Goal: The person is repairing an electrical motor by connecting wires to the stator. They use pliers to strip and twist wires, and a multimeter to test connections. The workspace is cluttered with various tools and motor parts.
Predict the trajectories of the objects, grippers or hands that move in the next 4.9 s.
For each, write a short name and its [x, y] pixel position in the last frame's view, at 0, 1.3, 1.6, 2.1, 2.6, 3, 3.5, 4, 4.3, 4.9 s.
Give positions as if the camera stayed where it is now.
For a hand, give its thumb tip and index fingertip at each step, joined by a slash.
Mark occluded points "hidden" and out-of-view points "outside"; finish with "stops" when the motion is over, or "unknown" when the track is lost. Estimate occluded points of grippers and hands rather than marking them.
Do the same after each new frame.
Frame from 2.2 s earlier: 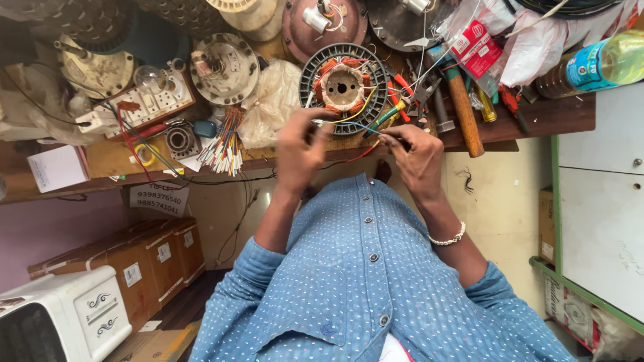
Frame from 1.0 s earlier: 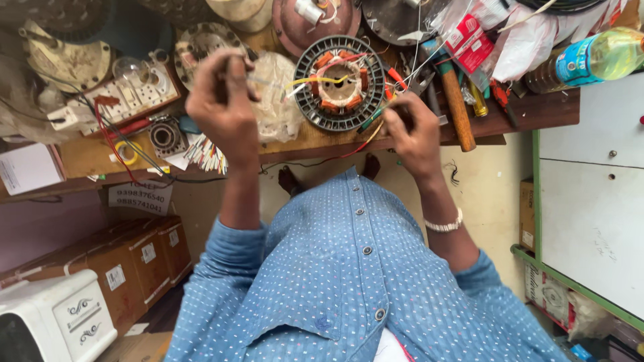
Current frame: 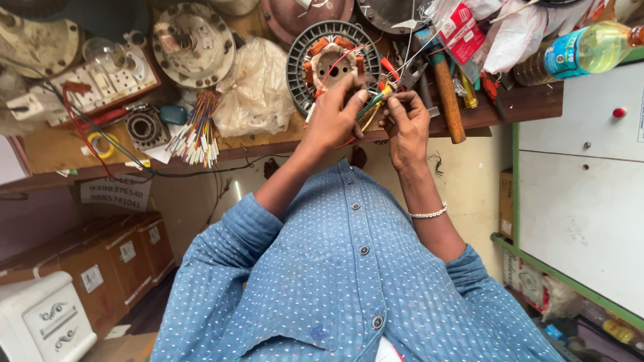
left hand: [365, 89]/[364, 86] [371, 94]/[370, 86] [370, 96]/[369, 87] [367, 100]/[370, 89] [363, 100]/[367, 87] [362, 96]/[368, 85] [368, 95]/[366, 85] [372, 95]/[376, 88] [367, 95]/[365, 84] [366, 103]/[367, 91]
right hand: [393, 98]/[393, 98] [389, 99]/[394, 95] [386, 97]/[394, 85] [378, 81]/[386, 77] [375, 85]/[380, 80] [377, 80]/[383, 74] [378, 95]/[379, 88] [381, 78]/[385, 74] [372, 100]/[375, 94] [374, 82]/[375, 78]

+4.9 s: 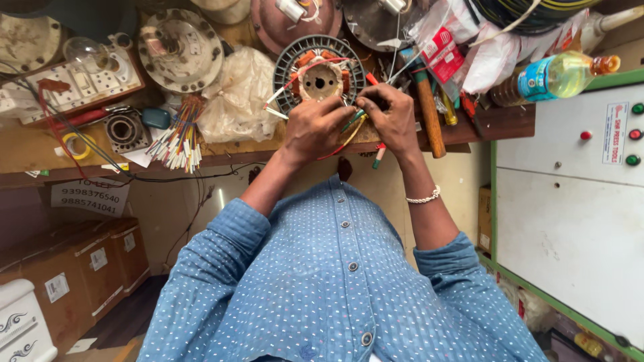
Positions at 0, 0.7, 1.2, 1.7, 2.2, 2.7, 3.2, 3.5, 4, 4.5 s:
yellow lead wire: [343, 99] [348, 96] [342, 91] [340, 94] [348, 94] [350, 94] [346, 93] [340, 89] [339, 86] [335, 88]
left hand: [352, 121]/[353, 109] [355, 103]/[355, 94] [354, 98]/[352, 90] [353, 100]/[351, 92] [360, 100]/[355, 96] [358, 103]/[355, 97] [359, 106]/[356, 96] [361, 108]/[359, 99] [359, 105]/[357, 96] [355, 105]/[359, 96]
right hand: [360, 100]/[361, 97] [361, 104]/[364, 101] [399, 67]/[397, 56] [390, 82]/[378, 78] [374, 113]/[373, 93] [368, 120]/[370, 97] [377, 97]/[367, 87] [370, 91]/[366, 87] [369, 109]/[373, 90] [367, 101]/[370, 101]

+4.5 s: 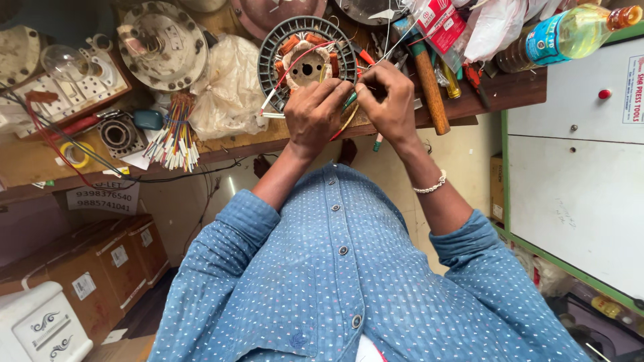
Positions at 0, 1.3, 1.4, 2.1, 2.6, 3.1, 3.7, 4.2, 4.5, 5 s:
right hand: [358, 85]/[361, 84] [351, 98]/[363, 81] [352, 95]/[359, 83] [348, 94]/[356, 80] [357, 87]/[352, 80] [357, 86]/[357, 96] [358, 90]/[362, 88] [352, 95]/[355, 85] [351, 95]/[351, 87] [366, 92]/[363, 106]

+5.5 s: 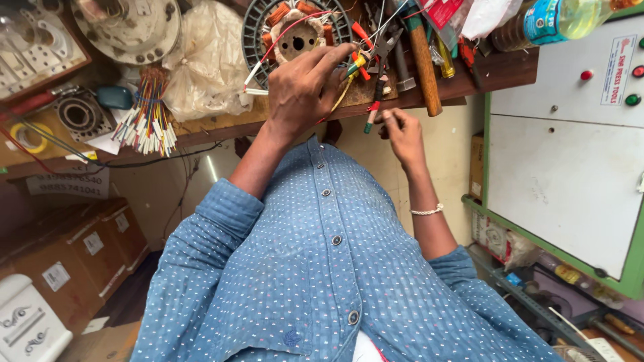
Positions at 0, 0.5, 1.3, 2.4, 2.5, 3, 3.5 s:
metal scissors: hidden hidden [433, 33] [363, 132] [394, 114] [345, 101] [340, 95]
left hand: [343, 71]/[349, 47] [342, 65]/[343, 53] [335, 60]/[335, 50] [335, 78]/[340, 64] [332, 71]/[334, 49] [330, 66]/[326, 46] [328, 69]/[329, 56]
right hand: [387, 108]/[379, 119] [346, 33]/[342, 12] [427, 40]/[416, 38] [368, 162]/[355, 146] [373, 156]/[369, 142] [333, 143]/[354, 97] [333, 141]/[347, 99]

